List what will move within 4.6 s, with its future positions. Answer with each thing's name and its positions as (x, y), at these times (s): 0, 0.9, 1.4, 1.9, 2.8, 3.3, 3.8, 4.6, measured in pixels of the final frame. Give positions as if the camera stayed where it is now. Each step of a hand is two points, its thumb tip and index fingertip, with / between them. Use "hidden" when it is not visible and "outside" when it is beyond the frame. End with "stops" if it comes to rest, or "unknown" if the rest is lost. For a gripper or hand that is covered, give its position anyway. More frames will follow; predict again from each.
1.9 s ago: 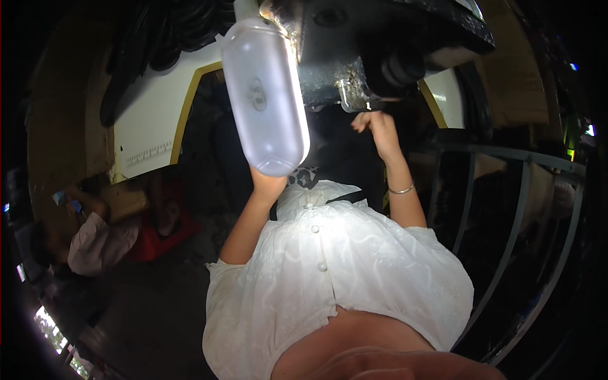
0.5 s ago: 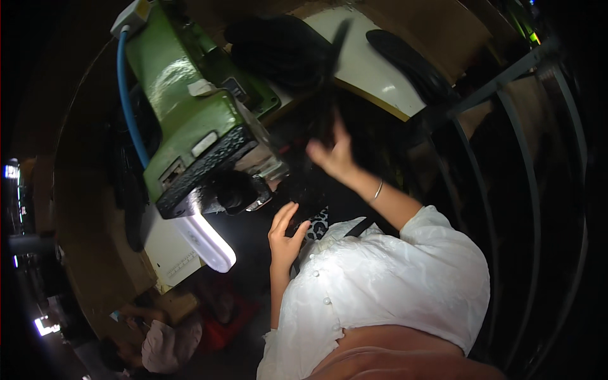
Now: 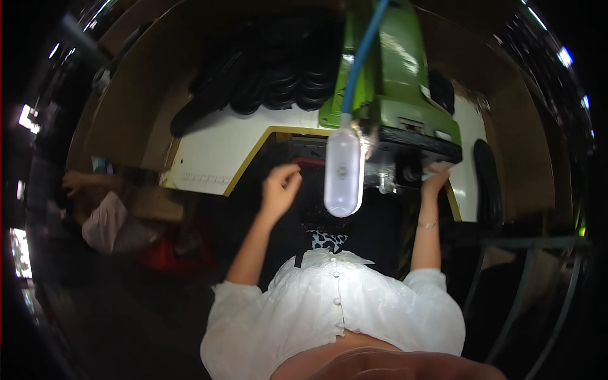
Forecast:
black insole: (199, 107) (288, 158) (368, 209) (337, 220) (379, 215) (332, 213) (325, 222) (367, 215)
left hand: (294, 176)/(292, 168) (337, 226)/(323, 196) (358, 195)/(336, 192) (322, 226)/(310, 213) (341, 212)/(344, 208) (283, 216)/(291, 218) (309, 234)/(305, 233) (344, 221)/(341, 207)
right hand: (428, 152)/(429, 149) (352, 203)/(351, 195) (428, 200)/(413, 186) (363, 204)/(351, 205) (438, 210)/(436, 198) (414, 190)/(398, 173) (358, 195)/(353, 182) (382, 189)/(376, 201)

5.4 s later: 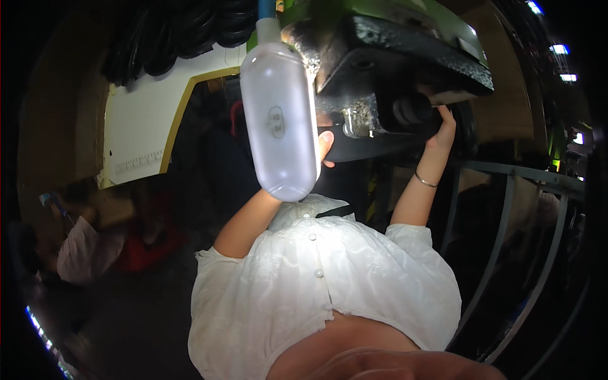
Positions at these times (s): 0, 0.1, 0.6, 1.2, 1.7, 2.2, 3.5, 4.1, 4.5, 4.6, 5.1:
black insole: (380, 144) (378, 144) (377, 151) (311, 156) (313, 144) (373, 10) hidden hidden hidden hidden hidden
black insole: hidden hidden hidden hidden hidden hidden (129, 98) (258, 146) (328, 162) (324, 159) (359, 151)
left hand: (323, 135)/(330, 145) (324, 136)/(334, 145) (329, 145)/(334, 152) (271, 164)/(281, 155) (301, 166)/(299, 139) (281, 156)/(278, 145) (131, 156)/(126, 133) (261, 177)/(234, 162) (330, 156)/(326, 151) (328, 138)/(324, 145) (307, 151)/(310, 141)
right hand: (439, 101)/(438, 92) (438, 92)/(433, 87) (443, 116)/(437, 105) (407, 93)/(397, 84) (312, 144)/(344, 106) (400, 31)/(408, 28) (316, 154)/(315, 146) (296, 179)/(288, 171) (306, 196)/(301, 183) (302, 199)/(298, 184) (414, 149)/(404, 133)

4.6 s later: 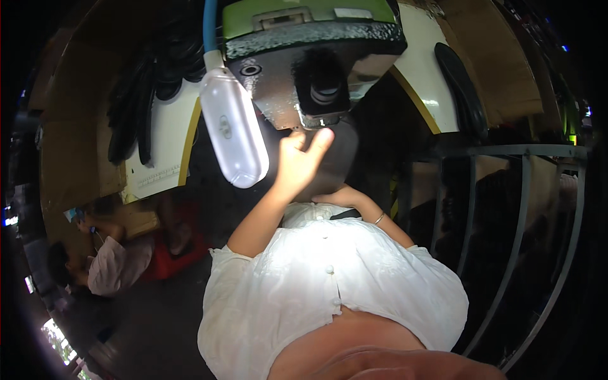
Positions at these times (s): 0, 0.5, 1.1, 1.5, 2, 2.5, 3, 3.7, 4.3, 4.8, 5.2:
black insole: (333, 160) (364, 148) (323, 157) (328, 154) (316, 161) (320, 161) (353, 147) (319, 159) (415, 104) hidden hidden
black insole: (145, 119) (145, 119) (145, 119) (145, 119) (145, 119) (145, 119) (145, 119) (145, 119) (145, 119) (145, 119) (156, 134)
left hand: (327, 138)/(326, 145) (310, 152)/(313, 143) (253, 187)/(251, 177) (314, 173)/(312, 162) (281, 155)/(276, 160) (321, 138)/(314, 135) (284, 159)/(286, 151) (243, 171)/(246, 166) (306, 173)/(304, 163) (164, 139)/(146, 135) (168, 155)/(152, 151)
right hand: (317, 200)/(313, 187) (422, 141)/(411, 126) (371, 133)/(351, 116) (357, 124)/(347, 109) (350, 138)/(340, 118) (323, 154)/(314, 138) (419, 97)/(415, 86) (335, 135)/(322, 117) (474, 105)/(474, 97) (437, 99)/(453, 98) (393, 107)/(392, 100)

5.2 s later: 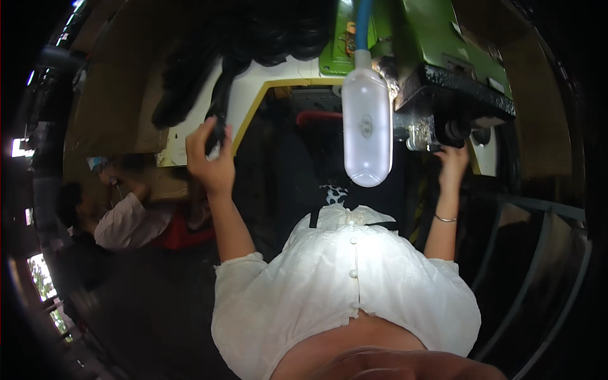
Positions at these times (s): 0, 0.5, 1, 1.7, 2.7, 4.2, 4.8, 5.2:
black insole: (219, 106) (363, 172) (363, 165) (446, 163) (334, 180) (325, 176) (400, 171) (345, 177)
left hand: (226, 131)/(211, 123) (354, 184)/(342, 162) (330, 172)/(316, 154) (394, 160)/(387, 159) (309, 181)/(313, 173) (293, 181)/(299, 175) (375, 153)/(364, 143) (319, 165)/(303, 167)
right hand: (444, 138)/(444, 131) (362, 180)/(358, 158) (398, 153)/(385, 155) (508, 154)/(507, 140) (392, 157)/(384, 152) (407, 159)/(391, 137) (450, 140)/(438, 131) (399, 156)/(382, 143)

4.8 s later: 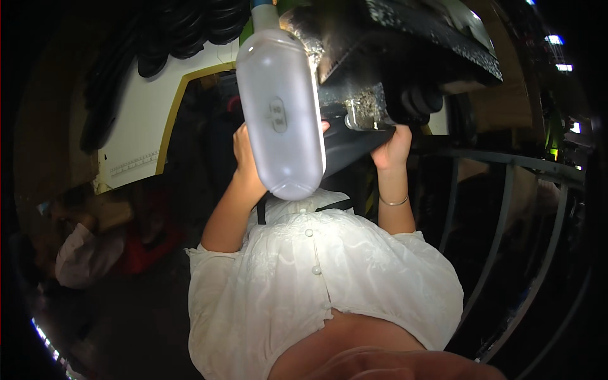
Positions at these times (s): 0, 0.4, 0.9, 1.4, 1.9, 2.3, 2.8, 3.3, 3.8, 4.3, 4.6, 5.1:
black insole: (342, 147) (280, 166) (267, 168) (466, 39) hidden hidden hidden hidden hidden hidden hidden hidden
black insole: hidden hidden hidden hidden hidden (153, 31) (133, 84) (138, 172) (295, 155) (343, 130) (282, 150) (323, 160)
left hand: (311, 132)/(297, 123) (250, 157)/(233, 162) (236, 165)/(228, 164) (253, 148)/(249, 141) (180, 96)/(160, 88) (155, 52)/(142, 61) (114, 116)/(112, 125) (127, 171)/(122, 160) (306, 121)/(306, 124) (255, 144)/(254, 129) (220, 171)/(214, 161) (309, 138)/(305, 143)
right hand: (397, 106)/(381, 98) (338, 132)/(317, 119) (295, 123)/(291, 103) (463, 71)/(476, 67) (381, 80)/(382, 71) (372, 105)/(369, 98) (352, 121)/(349, 116) (276, 164)/(272, 136) (312, 188)/(310, 174) (415, 127)/(399, 111) (362, 135)/(339, 120) (320, 135)/(317, 96)

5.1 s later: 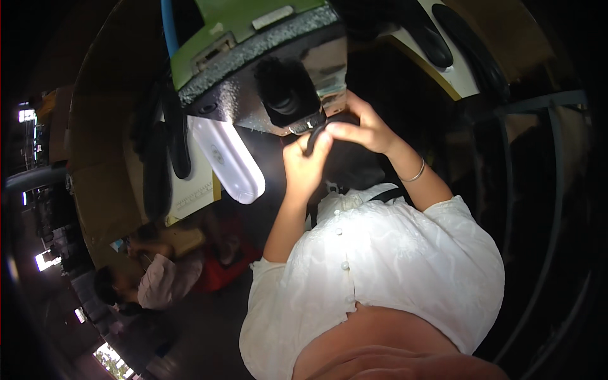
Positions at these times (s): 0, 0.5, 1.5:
black insole: (347, 157) (371, 132) (317, 162)
left hand: (328, 141)/(329, 145) (318, 148)/(322, 145) (280, 178)/(290, 171)
right hand: (332, 136)/(322, 101) (437, 95)/(429, 80) (333, 134)/(312, 108)

